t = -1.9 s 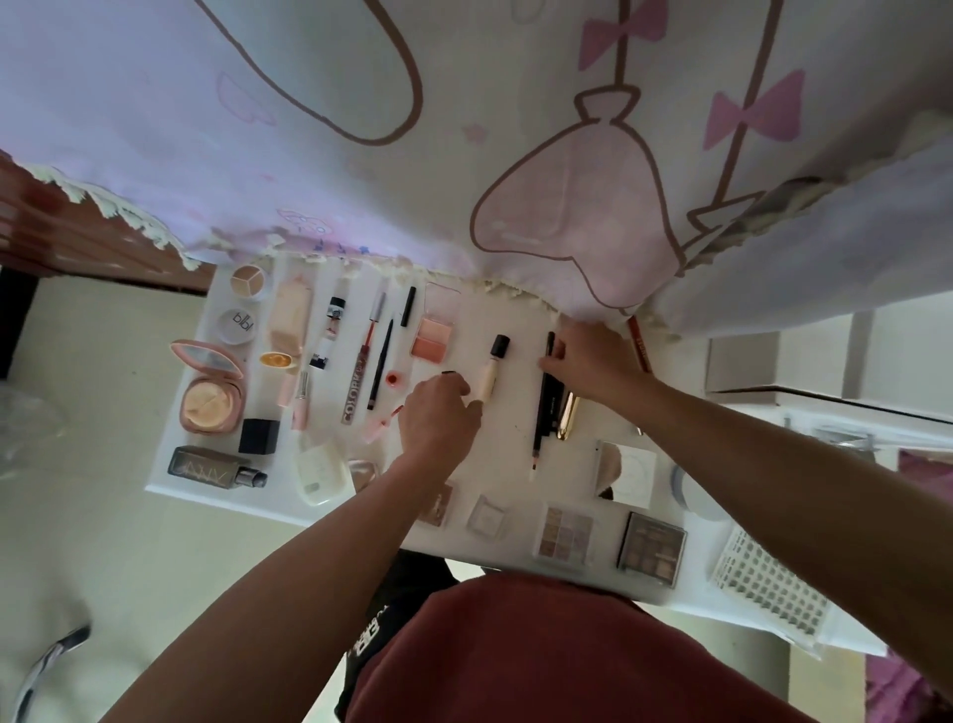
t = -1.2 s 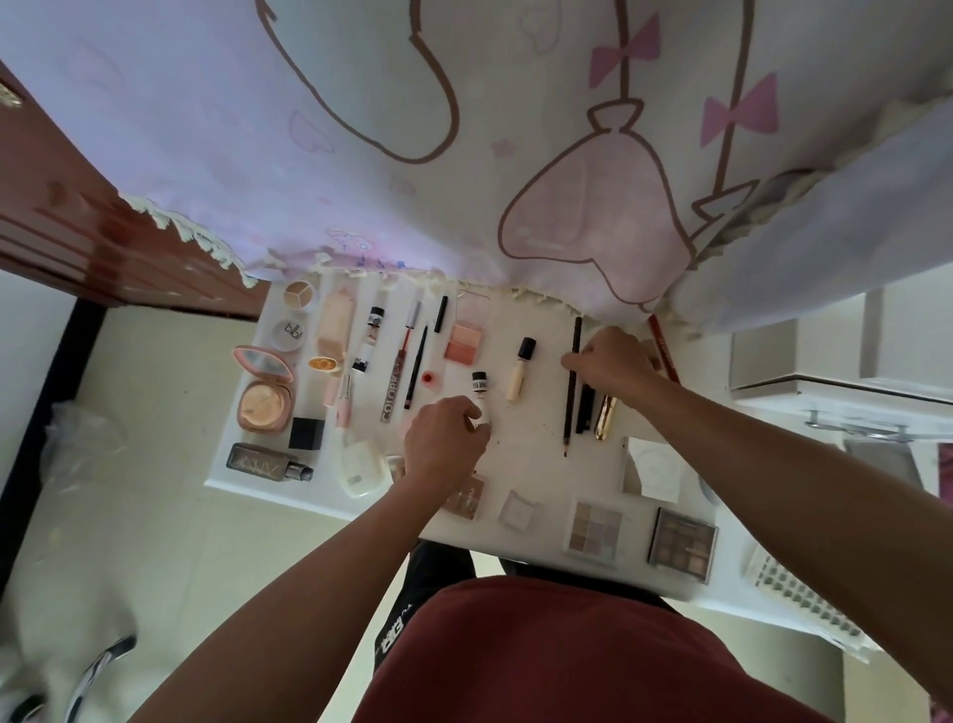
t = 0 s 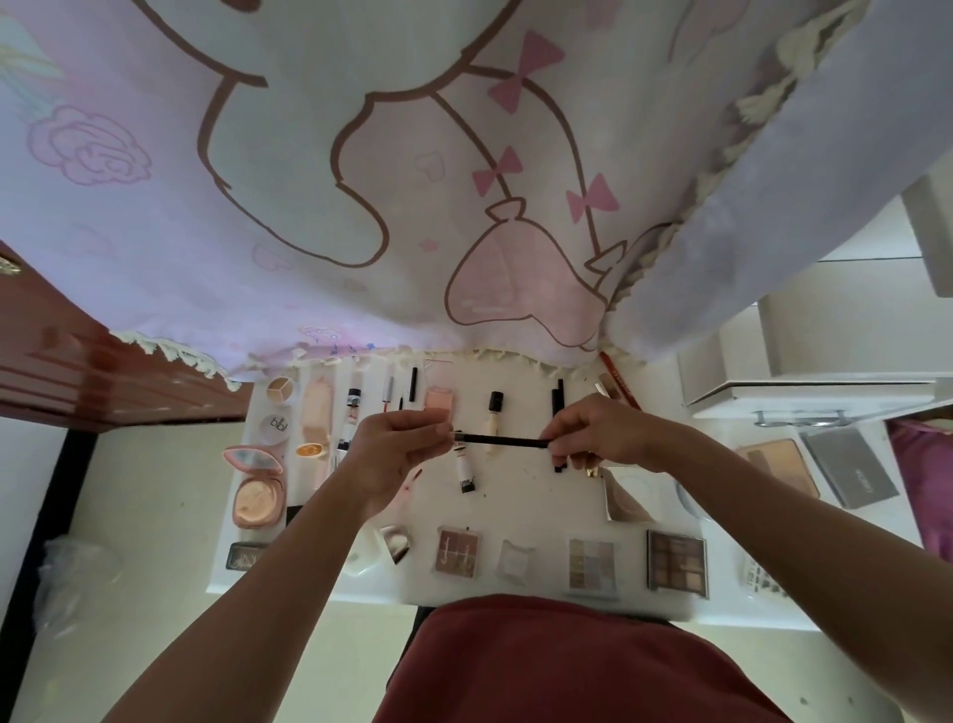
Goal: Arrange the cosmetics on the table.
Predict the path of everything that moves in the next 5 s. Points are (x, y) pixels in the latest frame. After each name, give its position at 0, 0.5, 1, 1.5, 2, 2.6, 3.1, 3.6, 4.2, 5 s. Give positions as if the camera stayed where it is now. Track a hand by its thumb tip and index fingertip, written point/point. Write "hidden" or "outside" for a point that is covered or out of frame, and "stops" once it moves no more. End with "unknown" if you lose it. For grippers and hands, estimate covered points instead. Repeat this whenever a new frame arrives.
long black wooden makeup pencil: (506, 441) (509, 444) (522, 428) (554, 461) (516, 468) stops
black eyeliner pen: (555, 405) (555, 405) (555, 405) (555, 405) (555, 405) (555, 405) (536, 423) (524, 437) (509, 424) (514, 425)
left hand: (443, 433)/(446, 424) (446, 438)/(448, 448) (415, 402)/(405, 435) (466, 479)/(472, 486) (477, 502)/(473, 511) (468, 494)/(466, 504) (458, 498)/(457, 505) (480, 436)/(484, 449) (464, 416)/(464, 446) (474, 402)/(470, 435)
right hand: (552, 450)/(542, 450) (547, 446)/(542, 459) (551, 437)/(549, 435) (546, 468)/(554, 468) (509, 488)/(527, 482) (552, 424)/(566, 426) (539, 418)/(556, 429) (535, 429)/(533, 428) (535, 403)/(537, 436) (543, 422)/(535, 450)

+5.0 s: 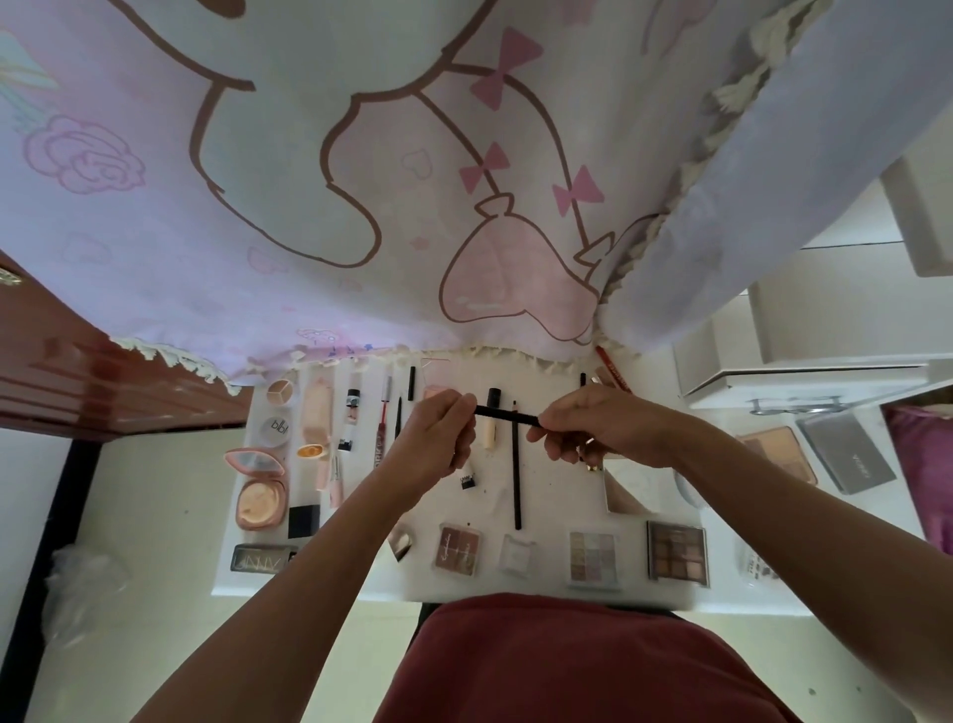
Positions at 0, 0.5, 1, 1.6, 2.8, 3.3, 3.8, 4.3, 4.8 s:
black eyeliner pen: (508, 416) (493, 424) (525, 448) (540, 461) (527, 477) stops
black eyeliner cap: hidden hidden hidden (552, 413) (522, 417) (533, 414) stops
slim black eyeliner pen: (582, 380) (582, 380) (582, 380) (582, 380) (582, 380) (582, 380) (567, 418) (534, 426) (515, 440)
left hand: (471, 397)/(467, 429) (465, 404)/(456, 436) (497, 463)/(503, 463) (537, 501)/(525, 507) (503, 507)/(491, 513) (473, 504)/(464, 505) (455, 509)/(445, 508) (463, 433)/(461, 437) (455, 409)/(462, 438)
right hand: (539, 415)/(532, 443) (521, 423)/(511, 443) (537, 432)/(536, 446) (544, 410)/(555, 424) (516, 414)/(534, 411) (584, 431)/(602, 424) (584, 423)/(597, 420) (550, 422)/(543, 437) (534, 421)/(543, 459)

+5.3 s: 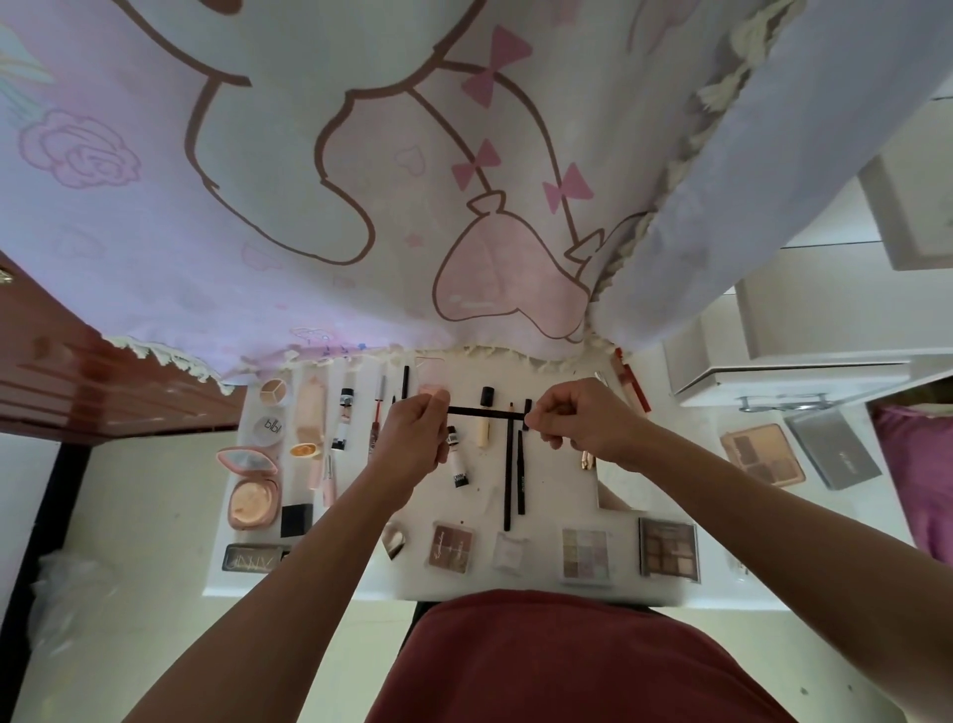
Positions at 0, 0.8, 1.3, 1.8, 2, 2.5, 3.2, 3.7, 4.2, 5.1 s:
slim black eyeliner pen: (488, 413) (488, 404) (484, 413) (536, 427) (586, 436) (545, 476) stops
slim black eyeliner cap: hidden hidden hidden (478, 421) (478, 413) (468, 441) (513, 437) (539, 411) (550, 414) (541, 412)
gold mascara: (587, 459) (587, 459) (587, 459) (587, 459) (587, 459) (587, 459) (587, 459) (587, 459) (587, 459) (560, 404)
left hand: (442, 390)/(454, 419) (460, 386)/(458, 424) (462, 391)/(449, 429) (458, 422)/(461, 424) (461, 420)/(464, 414) (448, 447)/(452, 442) (497, 449)/(493, 443) (506, 451)/(501, 437) (470, 483)/(463, 476) (478, 470)/(475, 467)
right hand: (528, 421)/(534, 428) (510, 408)/(511, 422) (494, 413)/(492, 416) (528, 432)/(525, 430) (575, 431)/(577, 427) (544, 474)/(556, 473) (529, 437)/(526, 436) (550, 399)/(553, 399) (549, 396)/(552, 397) (564, 399)/(583, 411)

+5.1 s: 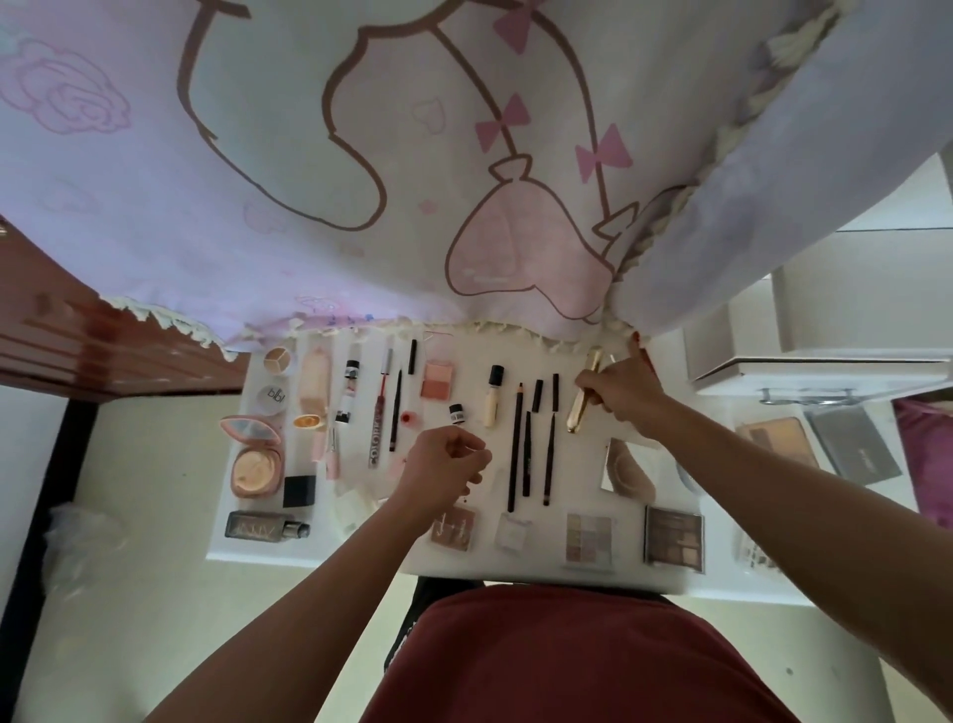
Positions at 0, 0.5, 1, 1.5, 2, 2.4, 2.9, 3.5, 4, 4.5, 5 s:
gold mascara: (582, 394) (565, 407) (545, 393) (543, 390) (536, 394) (531, 408) (484, 485) (532, 552) (646, 502) (656, 487) (636, 475)
left hand: (486, 452)/(482, 449) (497, 394)/(506, 403) (481, 373)/(489, 394) (485, 371)/(492, 390) (482, 374)/(490, 393) (478, 380)/(488, 397) (464, 424)/(471, 440) (528, 512)/(534, 508) (604, 492)/(607, 487) (612, 501)/(616, 490) (612, 498)/(608, 479)
right hand: (578, 382)/(597, 396) (549, 379)/(544, 412) (550, 379)/(550, 411) (555, 382)/(552, 402) (552, 397)/(549, 394) (553, 402)/(549, 400) (536, 434)/(533, 457) (581, 490)/(577, 479) (644, 458)/(638, 455) (665, 462)/(648, 445) (660, 420)/(640, 400)

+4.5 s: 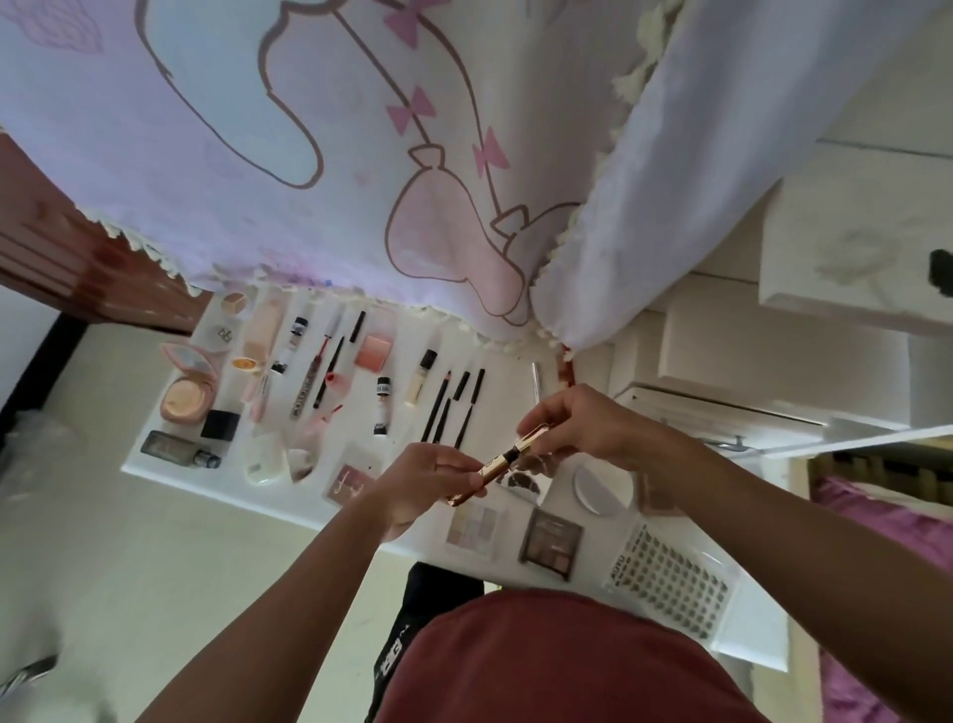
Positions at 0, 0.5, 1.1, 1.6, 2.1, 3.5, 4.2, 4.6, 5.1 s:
gold mascara: (497, 465) (491, 459) (482, 441) (478, 435) (468, 451) stops
slim silver mascara: (538, 383) (538, 383) (538, 383) (538, 383) (533, 391) (528, 421) (516, 420) (511, 429) (517, 437)
left hand: (478, 482)/(487, 475) (480, 480)/(484, 464) (479, 462)/(474, 439) (464, 453)/(466, 447) (450, 450)/(442, 434) (488, 417)/(494, 415) (481, 395)/(480, 433) (478, 405)/(474, 441) (481, 415)/(478, 449)
right hand: (536, 457)/(527, 440) (544, 420)/(533, 399) (500, 389)/(505, 384) (486, 383)/(495, 379) (534, 400)/(556, 377) (538, 408)/(533, 439) (527, 424)/(530, 430) (525, 423)/(528, 447) (518, 449)/(520, 442)

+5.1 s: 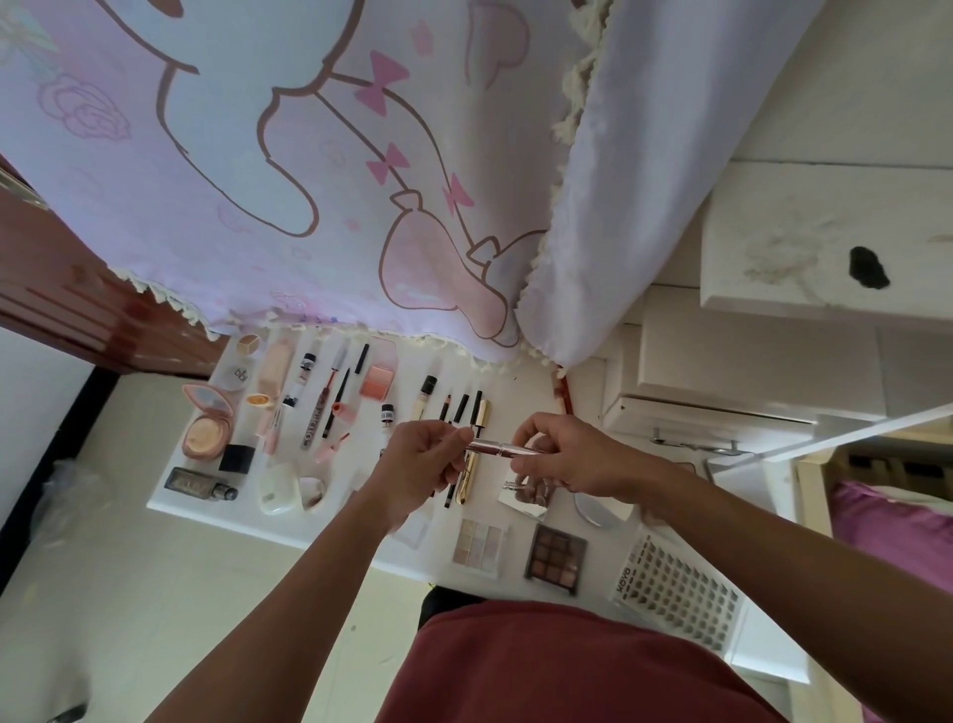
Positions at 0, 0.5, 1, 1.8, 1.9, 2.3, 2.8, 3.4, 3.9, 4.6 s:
slim silver mascara: (500, 449) (493, 444) (499, 444) (505, 449) (505, 455) (498, 459) (495, 464) stops
peach makeup pencil: (558, 392) (558, 392) (558, 392) (558, 392) (558, 392) (558, 392) (558, 392) (543, 391) (490, 407) (459, 401)
left hand: (470, 432)/(468, 464) (473, 427)/(474, 453) (473, 424)/(474, 450) (469, 407)/(468, 414) (477, 398)/(477, 401) (507, 398)/(507, 395) (514, 401)/(515, 396) (467, 384)/(467, 385) (480, 397)/(488, 396) (464, 394)/(467, 401)
right hand: (506, 463)/(510, 456) (510, 442)/(509, 456) (516, 439)/(517, 461) (512, 467)/(519, 458) (502, 465)/(509, 461) (491, 454)/(503, 464) (501, 451)/(510, 461) (552, 414)/(564, 417) (508, 439)/(506, 441) (477, 411)/(484, 414)

